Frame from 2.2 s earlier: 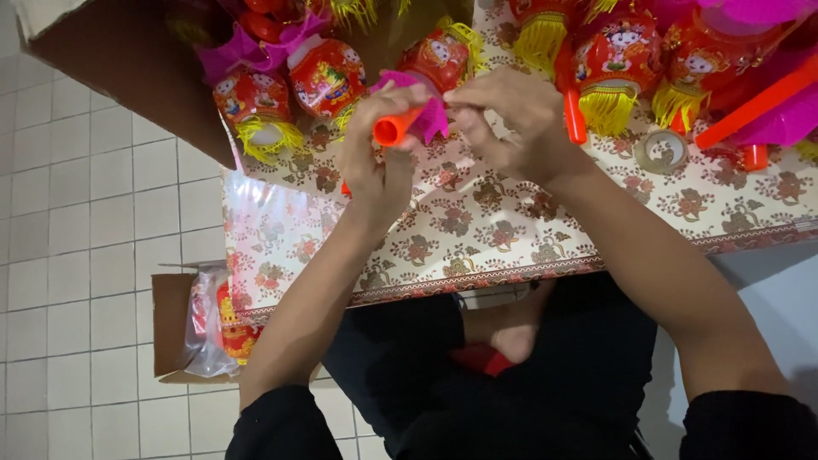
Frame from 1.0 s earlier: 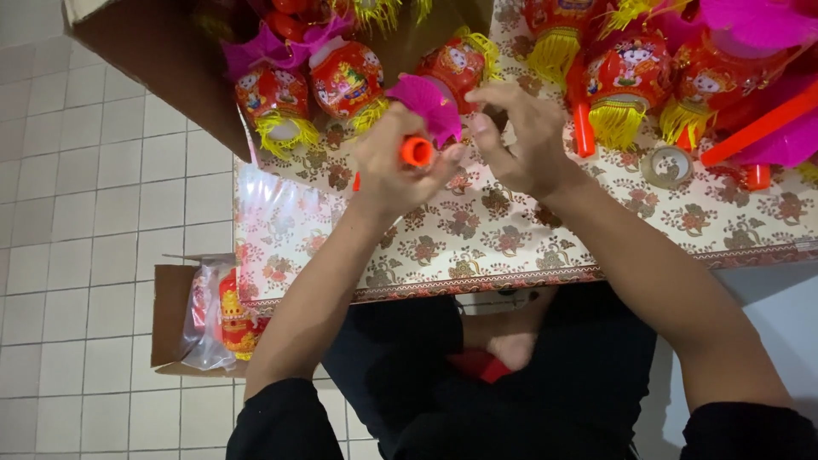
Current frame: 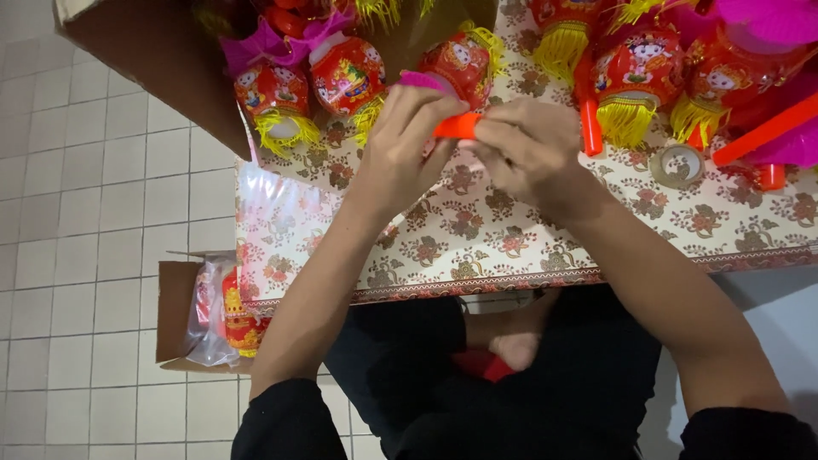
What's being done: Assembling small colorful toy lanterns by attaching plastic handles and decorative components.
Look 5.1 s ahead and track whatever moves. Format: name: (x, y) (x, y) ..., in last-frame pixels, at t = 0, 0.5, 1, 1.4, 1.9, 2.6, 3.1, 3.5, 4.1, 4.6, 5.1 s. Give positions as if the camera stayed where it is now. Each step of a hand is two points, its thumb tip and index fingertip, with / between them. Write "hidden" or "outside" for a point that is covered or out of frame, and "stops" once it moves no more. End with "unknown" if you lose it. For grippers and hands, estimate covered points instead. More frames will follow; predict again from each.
orange plastic handle tube: (455, 126) (469, 133) (463, 121) (468, 120) (456, 122) (290, 61) (369, 78) (396, 87) (413, 102) (428, 109) (427, 99)
left hand: (452, 127)/(461, 105) (467, 133)/(482, 95) (473, 140)/(469, 89) (474, 134)/(468, 101) (458, 137)/(463, 104) (294, 78)/(325, 67) (375, 88)/(381, 63) (411, 99)/(402, 55) (425, 108)/(424, 81) (433, 119)/(432, 91) (418, 98)/(421, 76)
right hand: (462, 133)/(470, 132) (475, 150)/(495, 137) (479, 125)/(481, 123) (483, 126)/(489, 117) (504, 115)/(499, 103) (437, 143)/(431, 151) (397, 178)/(375, 174) (415, 190)/(392, 189) (468, 91)/(470, 65) (459, 108)/(453, 90) (468, 91)/(466, 71)

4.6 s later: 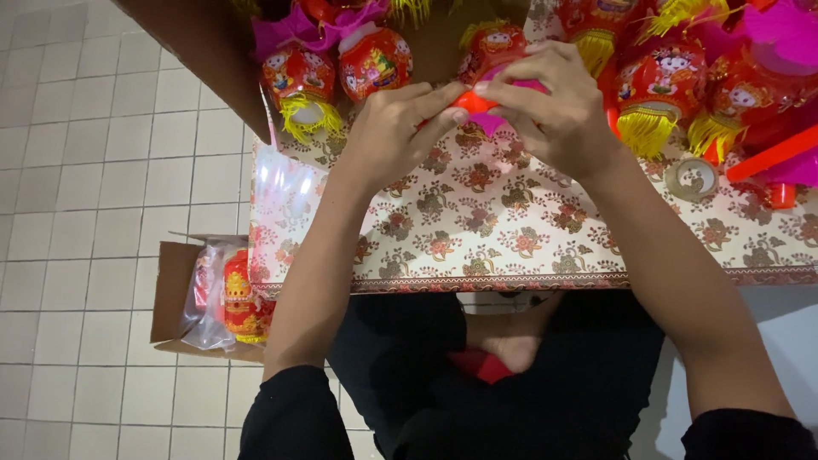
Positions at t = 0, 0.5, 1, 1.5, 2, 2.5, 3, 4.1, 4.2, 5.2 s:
orange plastic handle tube: (458, 103) (457, 94) (451, 91) (450, 94) (450, 95) (450, 98) (437, 68) (401, 59) (375, 47) (260, 10)
red toy lantern with pink roof and yellow fringe: (493, 54) (493, 54) (493, 54) (493, 54) (493, 54) (493, 54) (509, 60) (491, 80) (482, 75) (410, 41)
left hand: (462, 114)/(462, 86) (449, 92)/(453, 71) (455, 91)/(436, 68) (460, 106)/(443, 81) (458, 104)/(448, 87) (462, 112)/(441, 96) (433, 73)/(433, 61) (477, 117)/(417, 41) (457, 105)/(385, 22) (357, 72)/(315, 27)
right hand: (485, 106)/(483, 87) (498, 89)/(498, 69) (496, 87)/(498, 66) (494, 87)/(495, 70) (494, 91)/(494, 73) (493, 96)/(494, 72) (557, 44)/(531, 13) (482, 124)/(496, 51) (496, 103)/(523, 32) (569, 68)/(573, 114)

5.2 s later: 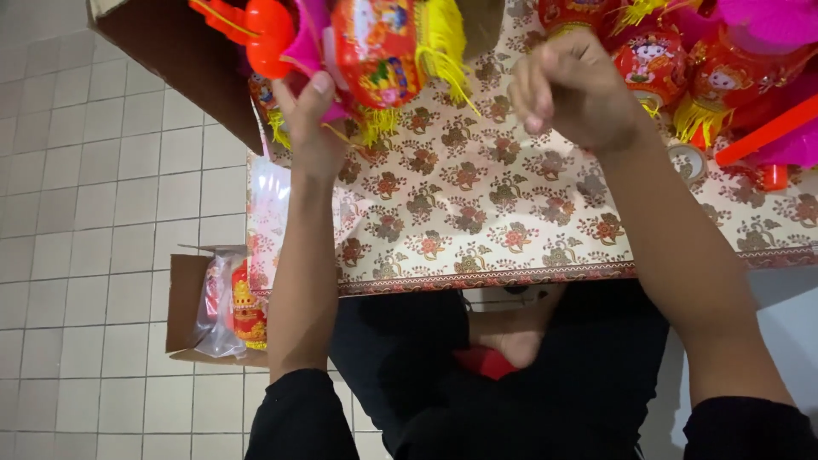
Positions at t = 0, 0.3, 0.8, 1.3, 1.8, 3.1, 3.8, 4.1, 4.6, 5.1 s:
orange plastic handle tube: (238, 28) (291, 43) (294, 44) (257, 34) (272, 38) (273, 44) (273, 40) (308, 49) (295, 44) (254, 30)
red toy lantern with pink roof and yellow fringe: (376, 49) (421, 64) (430, 84) (392, 57) (412, 79) (410, 62) (409, 60) (432, 69) (417, 64) (391, 56)
left hand: (334, 81)/(295, 40) (385, 94)/(326, 29) (381, 104)/(340, 45) (351, 91)/(299, 42) (359, 105)/(313, 46) (371, 92)/(327, 43) (375, 89)/(338, 48) (403, 101)/(352, 45) (387, 94)/(331, 29) (357, 86)/(310, 33)
right hand: (535, 64)/(545, 108) (489, 80)/(499, 52) (483, 131)/(493, 123) (528, 52)/(539, 72) (503, 73)/(497, 72) (519, 43)/(524, 43) (496, 69)/(495, 65) (482, 78)/(489, 98) (487, 89)/(481, 83) (496, 75)/(499, 91)

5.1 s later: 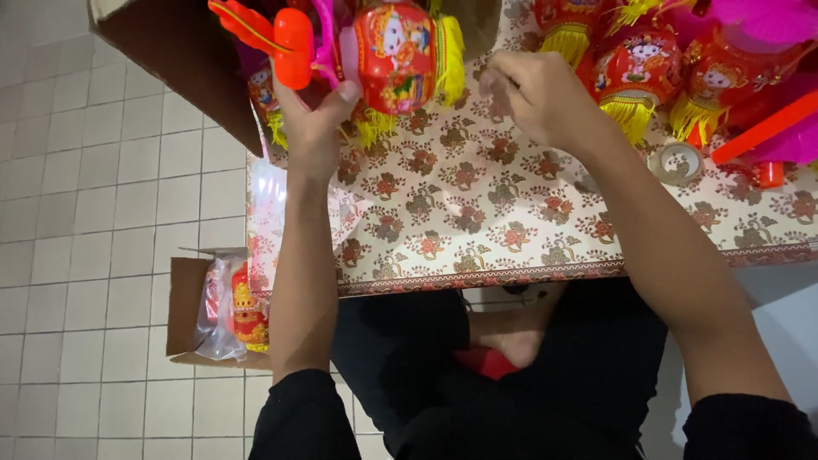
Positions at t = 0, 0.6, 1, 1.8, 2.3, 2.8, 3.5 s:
orange plastic handle tube: (256, 32) (241, 29) (361, 65) (349, 62) (339, 70) (362, 85) (390, 115)
red toy lantern with pink roof and yellow fringe: (391, 57) (385, 57) (459, 116) (477, 91) (451, 74) (459, 87) (456, 93)
left hand: (357, 87)/(311, 35) (340, 87)/(284, 43) (429, 144)/(401, 51) (434, 100)/(394, 68) (405, 85)/(385, 81) (406, 99)/(392, 91) (431, 108)/(412, 116)
right hand: (494, 76)/(498, 91) (537, 47)/(531, 65) (479, 127)/(448, 63) (440, 143)/(483, 38) (483, 121)/(468, 43) (510, 91)/(489, 73) (474, 112)/(488, 105)

